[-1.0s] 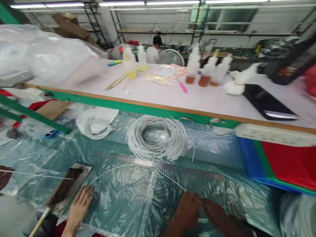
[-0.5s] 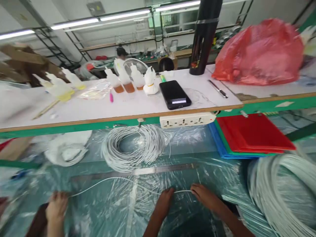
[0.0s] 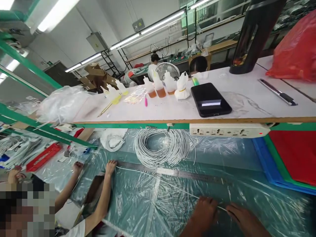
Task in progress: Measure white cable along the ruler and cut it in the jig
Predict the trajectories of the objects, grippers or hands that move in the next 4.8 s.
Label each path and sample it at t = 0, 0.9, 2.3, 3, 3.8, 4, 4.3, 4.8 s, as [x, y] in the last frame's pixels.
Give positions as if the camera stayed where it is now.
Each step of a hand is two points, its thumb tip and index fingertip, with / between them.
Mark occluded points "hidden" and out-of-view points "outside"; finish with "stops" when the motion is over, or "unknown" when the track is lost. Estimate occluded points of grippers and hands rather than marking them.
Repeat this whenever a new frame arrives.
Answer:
white cable piece: [170, 186] [165, 161] [171, 170] [165, 165] [170, 170] stops
left hand: [219, 214]/[218, 207] [221, 177]/[223, 180] [221, 180]/[223, 181] [219, 177]/[222, 179] [221, 180]/[221, 181] stops
right hand: [227, 209]/[223, 212] [240, 182]/[234, 180] [229, 182]/[226, 176] stops

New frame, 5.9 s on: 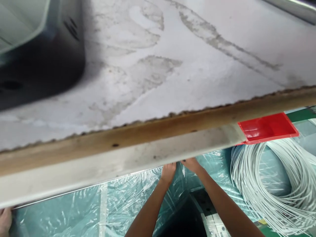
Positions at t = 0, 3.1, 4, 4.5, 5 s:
metal cutting jig: [210, 214] hidden hidden hidden [211, 229]

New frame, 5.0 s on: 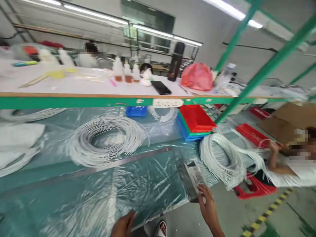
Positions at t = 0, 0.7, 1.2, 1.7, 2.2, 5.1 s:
white cable piece: outside [160, 201] [113, 218] [100, 219] [90, 218] [111, 175]
metal cutting jig: [193, 179] [193, 184] [194, 184] [195, 185] [194, 185] hidden
left hand: [134, 216]/[137, 216] [185, 181]/[187, 182] [185, 184]/[186, 184] [188, 187]/[188, 187] [184, 182]/[185, 181] [45, 209]/[51, 216]
right hand: [199, 192]/[195, 187] [199, 172]/[200, 169] [199, 172]/[200, 170] [199, 173]/[201, 172] [199, 172]/[201, 170] [154, 152]/[159, 158]

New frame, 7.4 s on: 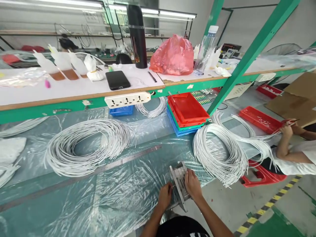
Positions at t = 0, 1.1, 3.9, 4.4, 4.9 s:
white cable piece: [136, 228] [112, 221] hidden hidden hidden
metal cutting jig: [180, 184] [179, 186] hidden [168, 185] [177, 184]
right hand: [188, 172]/[185, 171] [186, 175]/[183, 173] [126, 163]/[128, 161] [143, 175]/[144, 170] [184, 168]/[183, 166]

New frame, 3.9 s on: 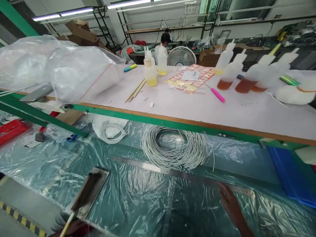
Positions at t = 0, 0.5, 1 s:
right hand: [219, 188]/[215, 182] outside/[260, 229] outside

